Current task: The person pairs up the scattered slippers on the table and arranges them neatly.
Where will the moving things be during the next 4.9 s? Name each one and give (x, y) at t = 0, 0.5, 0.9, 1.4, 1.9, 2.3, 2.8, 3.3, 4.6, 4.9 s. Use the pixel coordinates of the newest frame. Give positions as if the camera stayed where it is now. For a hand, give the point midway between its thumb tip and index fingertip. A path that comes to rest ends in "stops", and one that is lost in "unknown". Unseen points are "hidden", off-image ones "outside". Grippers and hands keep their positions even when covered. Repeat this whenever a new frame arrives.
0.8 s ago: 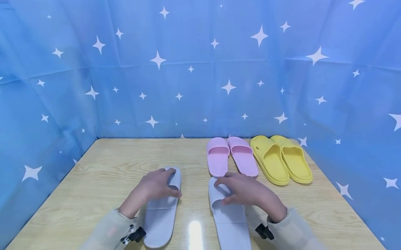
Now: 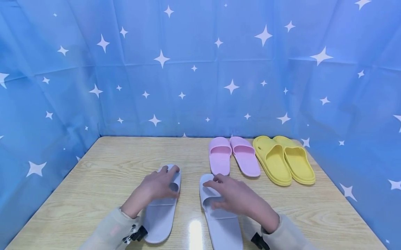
pale lavender slipper: (163, 202) (163, 202) (161, 200) (160, 195) (159, 197) (160, 198) (160, 198) (159, 197) (160, 189) (162, 184)
pale lavender slipper: (221, 212) (220, 212) (217, 212) (215, 212) (214, 212) (214, 212) (214, 212) (214, 213) (202, 198) (199, 188)
left hand: (183, 185) (182, 192) (181, 191) (178, 187) (177, 190) (177, 191) (174, 194) (172, 207) (172, 198) (174, 191)
right hand: (212, 197) (213, 211) (208, 209) (203, 210) (209, 225) (209, 226) (208, 227) (208, 227) (197, 209) (194, 199)

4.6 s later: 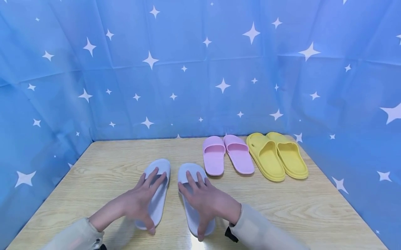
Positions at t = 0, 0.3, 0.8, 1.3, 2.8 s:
pale lavender slipper: (154, 192) (155, 187) (157, 179) (159, 171) (164, 161)
pale lavender slipper: (196, 199) (193, 189) (191, 178) (191, 169) (191, 160)
left hand: (166, 200) (168, 193) (171, 183) (173, 175) (179, 164)
right hand: (191, 210) (188, 200) (186, 187) (186, 177) (187, 169)

